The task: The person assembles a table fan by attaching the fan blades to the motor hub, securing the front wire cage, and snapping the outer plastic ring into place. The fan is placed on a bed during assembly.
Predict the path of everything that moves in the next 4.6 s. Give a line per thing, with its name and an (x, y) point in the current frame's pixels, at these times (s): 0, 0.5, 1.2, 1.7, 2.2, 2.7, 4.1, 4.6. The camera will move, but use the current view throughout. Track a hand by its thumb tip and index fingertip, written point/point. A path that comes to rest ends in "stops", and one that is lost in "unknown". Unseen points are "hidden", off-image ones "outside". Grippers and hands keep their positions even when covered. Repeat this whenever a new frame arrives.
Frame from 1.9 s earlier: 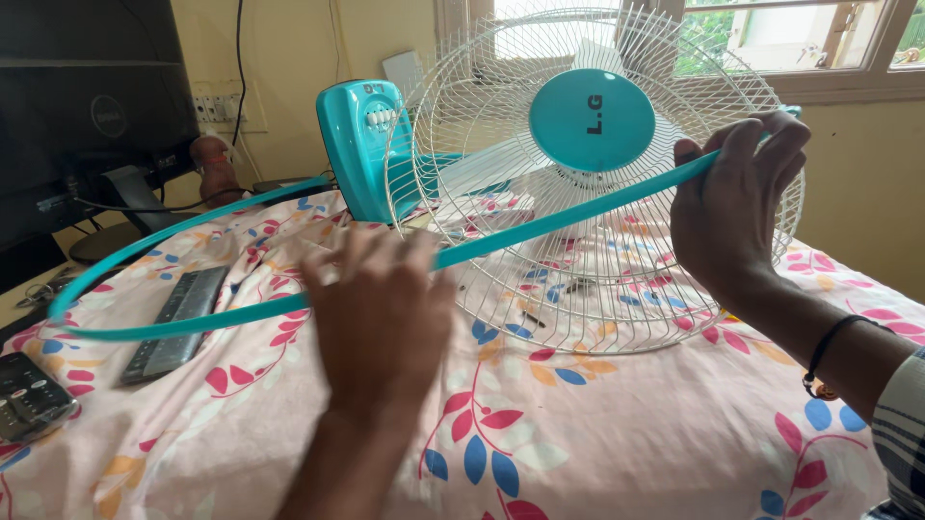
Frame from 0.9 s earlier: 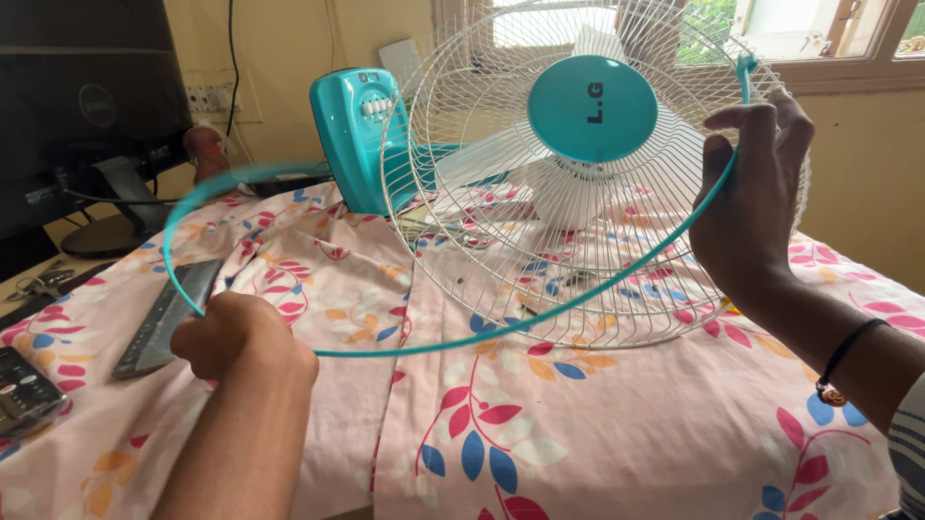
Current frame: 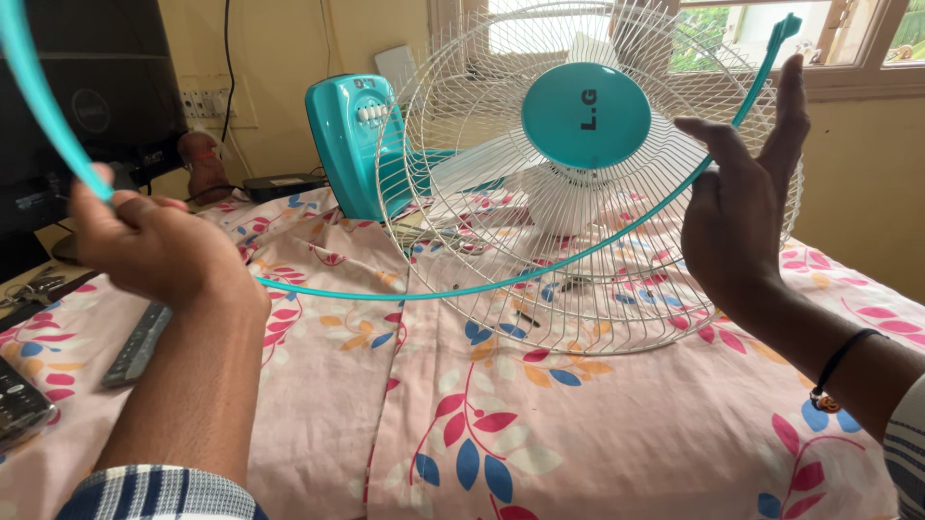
teal plastic ring: (434, 295) (469, 395) (483, 396) (505, 364) (519, 336) (535, 330) (561, 331) (575, 317)
front wire cage with teal badge: (587, 153) (593, 149) (585, 151) (590, 149) (593, 152) (587, 154) (599, 136) (621, 144)
teal table fan: (542, 182) (542, 182) (542, 182) (542, 182) (542, 182) (542, 182) (567, 176) (556, 178)
left hand: (115, 206)/(116, 166) (252, 203)/(256, 177) (284, 191)/(276, 172) (309, 158)/(262, 156) (671, 289)/(710, 370) (611, 324)/(658, 353) (421, 247)/(425, 234) (427, 235)/(432, 227)
right hand: (722, 180)/(681, 137) (744, 136)/(720, 127) (704, 162)/(679, 150) (728, 179)/(710, 146) (740, 187)/(737, 141) (738, 175)/(758, 135) (787, 166)/(779, 161) (816, 173)/(830, 165)

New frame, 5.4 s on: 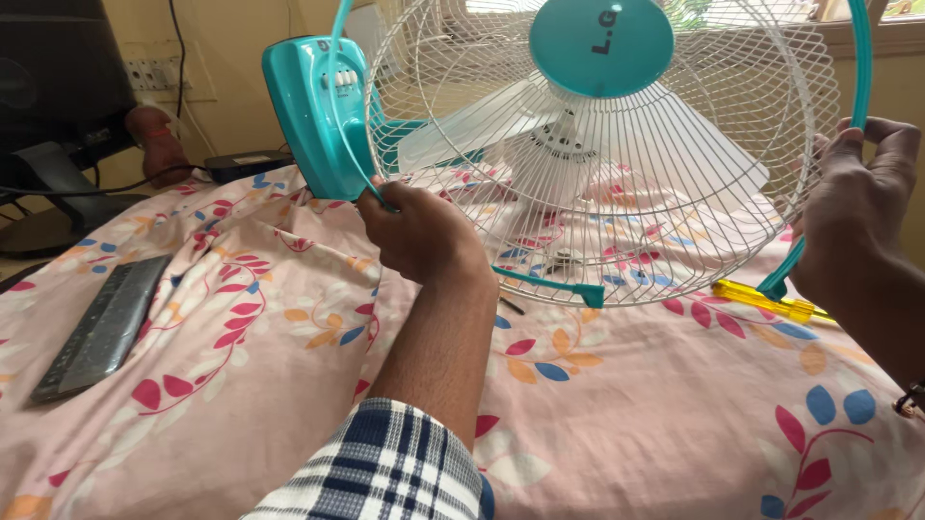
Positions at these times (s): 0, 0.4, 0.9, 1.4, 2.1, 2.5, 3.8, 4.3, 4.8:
teal plastic ring: (549, 285) (540, 293) (536, 298) (528, 305) (518, 317) (515, 322) (515, 328) (521, 322) (520, 319)
front wire cage with teal badge: (598, 94) (594, 94) (595, 96) (595, 97) (591, 105) (587, 111) (586, 117) (590, 105) (588, 104)
left hand: (375, 187)/(382, 178) (376, 194)/(383, 186) (377, 194)/(354, 187) (376, 192)/(355, 174) (365, 200)/(353, 183) (369, 204)/(372, 194) (383, 209)/(378, 189) (381, 205)/(379, 188) (380, 199)/(374, 185)
right hand: (851, 131)/(848, 127) (841, 153)/(834, 133) (831, 163)/(816, 135) (823, 177)/(804, 155) (813, 163)/(789, 154) (811, 158)/(786, 145) (803, 156)/(786, 147) (805, 158)/(796, 147) (796, 160)/(791, 148)

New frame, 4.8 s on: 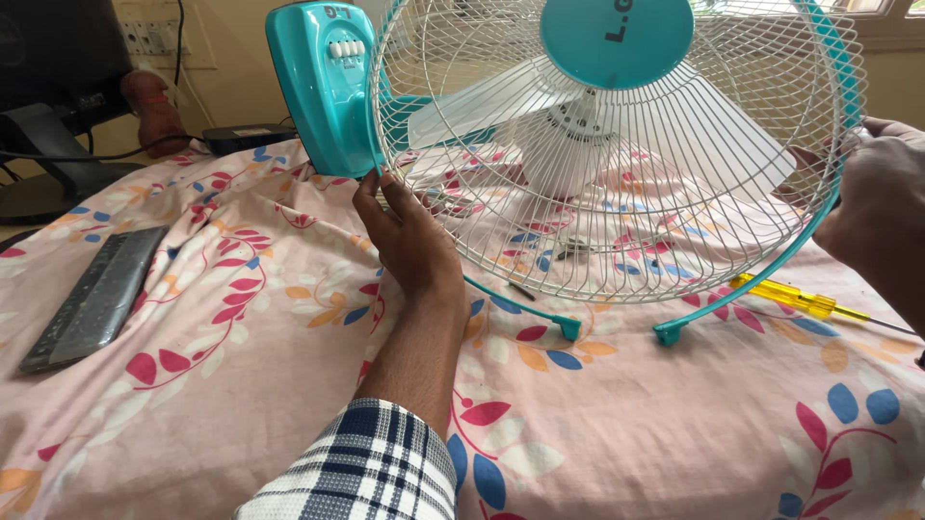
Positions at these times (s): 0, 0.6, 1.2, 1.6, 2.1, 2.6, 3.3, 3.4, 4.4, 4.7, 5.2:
teal plastic ring: (529, 311) (535, 310) (539, 313) (539, 310) (547, 308) (547, 303) (549, 311) (546, 310) (545, 309) (549, 306) (555, 296)
left hand: (386, 178)/(380, 163) (387, 188)/(397, 179) (382, 185)/(406, 187) (386, 189)/(408, 187) (387, 189)/(414, 195) (383, 191)/(379, 177) (390, 185)/(399, 173) (389, 185)/(393, 172) (391, 190)/(391, 175) (390, 190)/(394, 174) (392, 189)/(412, 188)
right hand: (831, 153)/(825, 140) (820, 159)/(820, 147) (799, 172)/(804, 158) (816, 209)/(820, 195) (800, 216)/(810, 196) (804, 204)/(813, 189) (805, 213)/(811, 195) (804, 213)/(809, 195) (833, 244)/(835, 218) (821, 251)/(823, 222) (807, 261)/(804, 228)

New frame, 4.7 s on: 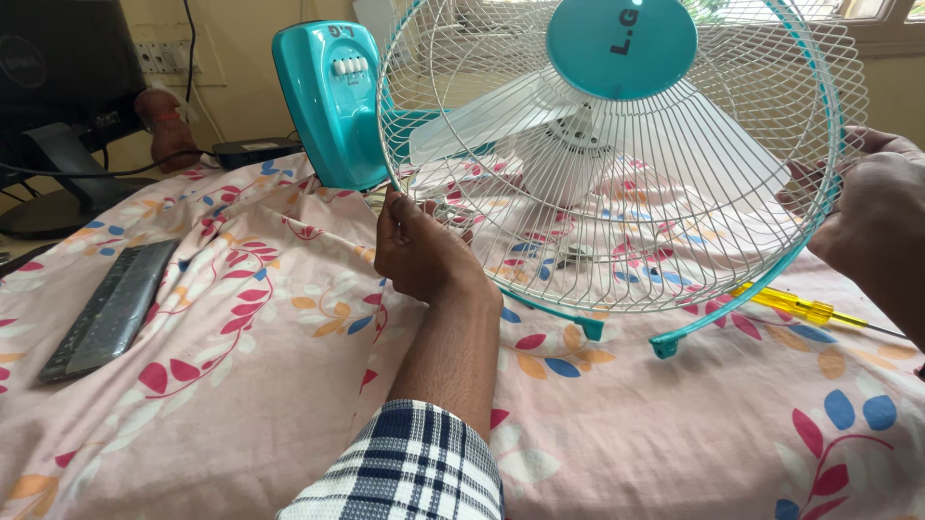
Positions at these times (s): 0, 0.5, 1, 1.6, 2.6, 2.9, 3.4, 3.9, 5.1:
teal plastic ring: (552, 312) (558, 302) (559, 303) (560, 304) (564, 306) (564, 310) (551, 290) (556, 274) (561, 215)
front wire cage with teal badge: (617, 94) (618, 89) (618, 91) (616, 93) (616, 93) (617, 94) (618, 77) (623, 73) (625, 61)
teal table fan: (552, 144) (554, 143) (555, 146) (552, 146) (553, 146) (556, 150) (557, 137) (558, 136) (549, 121)
left hand: (397, 200)/(401, 184) (399, 199)/(418, 198) (395, 196)/(425, 205) (396, 196)/(433, 209) (396, 206)/(423, 229) (399, 209)/(434, 238) (442, 244)/(421, 206) (461, 234)/(426, 203) (530, 194)/(460, 164)
right hand: (821, 257)/(823, 228) (807, 267)/(804, 235) (799, 261)/(793, 226) (800, 237)/(795, 202) (845, 161)/(824, 149) (847, 169)/(828, 156) (844, 181)/(821, 167) (830, 199)/(834, 171) (804, 181)/(813, 145)

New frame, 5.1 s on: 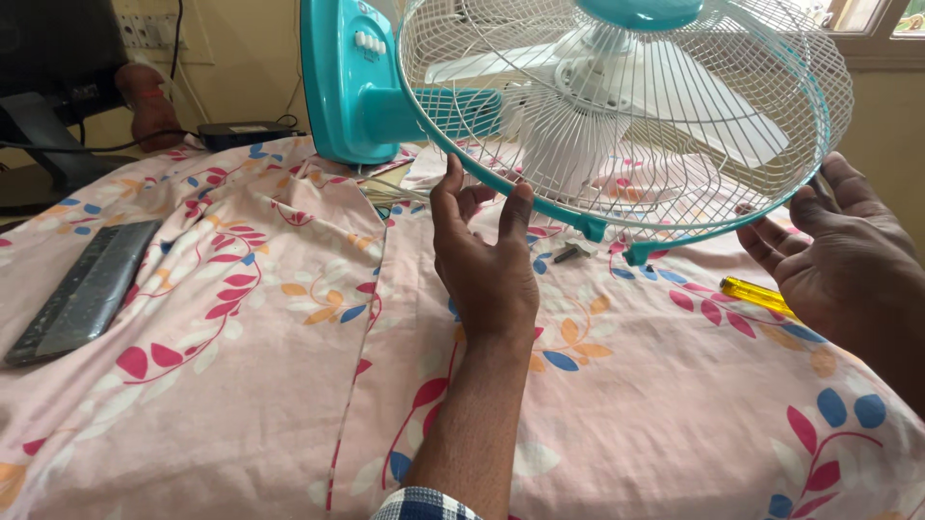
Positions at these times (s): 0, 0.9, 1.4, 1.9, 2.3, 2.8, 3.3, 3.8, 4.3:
teal plastic ring: (556, 212) (580, 146) (576, 149) (578, 131) (574, 137) (570, 132) (585, 138) (585, 155) (582, 156)
front wire cage with teal badge: (629, 58) (628, 53) (629, 48) (636, 39) stops
teal table fan: (549, 116) (552, 103) (555, 100) stops
left hand: (528, 189)/(457, 155) (539, 111)/(518, 110) (534, 116)/(529, 112) (544, 90)/(525, 95) (539, 93)/(520, 99) (538, 89)/(519, 93) (554, 93)/(531, 103) (553, 110)/(533, 119) (542, 110)/(521, 121)
right hand: (798, 189)/(808, 153) (792, 147)/(809, 128) (785, 146)/(799, 128) (784, 132)/(784, 125) (780, 133)/(809, 145) (722, 172)/(751, 171) (693, 156)/(729, 120) (651, 170)/(661, 160) (633, 176)/(654, 156)

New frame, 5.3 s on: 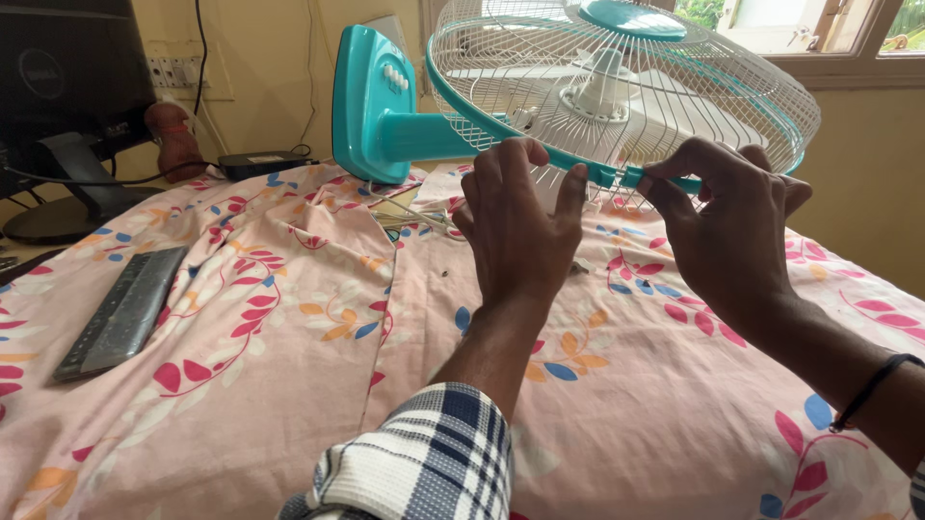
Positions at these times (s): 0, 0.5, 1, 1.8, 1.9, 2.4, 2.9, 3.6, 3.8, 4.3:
teal plastic ring: (593, 172) (605, 151) (611, 172) (625, 164) (624, 162) (610, 161) (598, 165) (582, 174) stops
left hand: (581, 173)/(538, 157) (597, 147)/(546, 116) (600, 167)/(545, 140) (613, 165)/(534, 115) (611, 161)/(526, 111) (597, 164)/(574, 157) (584, 170)/(570, 166) (601, 178)/(560, 187) (601, 177)/(560, 191) (606, 175)/(556, 171)
right hand: (637, 184)/(648, 182) (655, 164)/(662, 162) (655, 188)/(667, 179) (661, 179)/(739, 116) (659, 179)/(735, 114) (644, 177)/(709, 117) (628, 180)/(693, 122) (633, 175)/(664, 130) (640, 179)/(664, 134) (638, 199)/(663, 150)

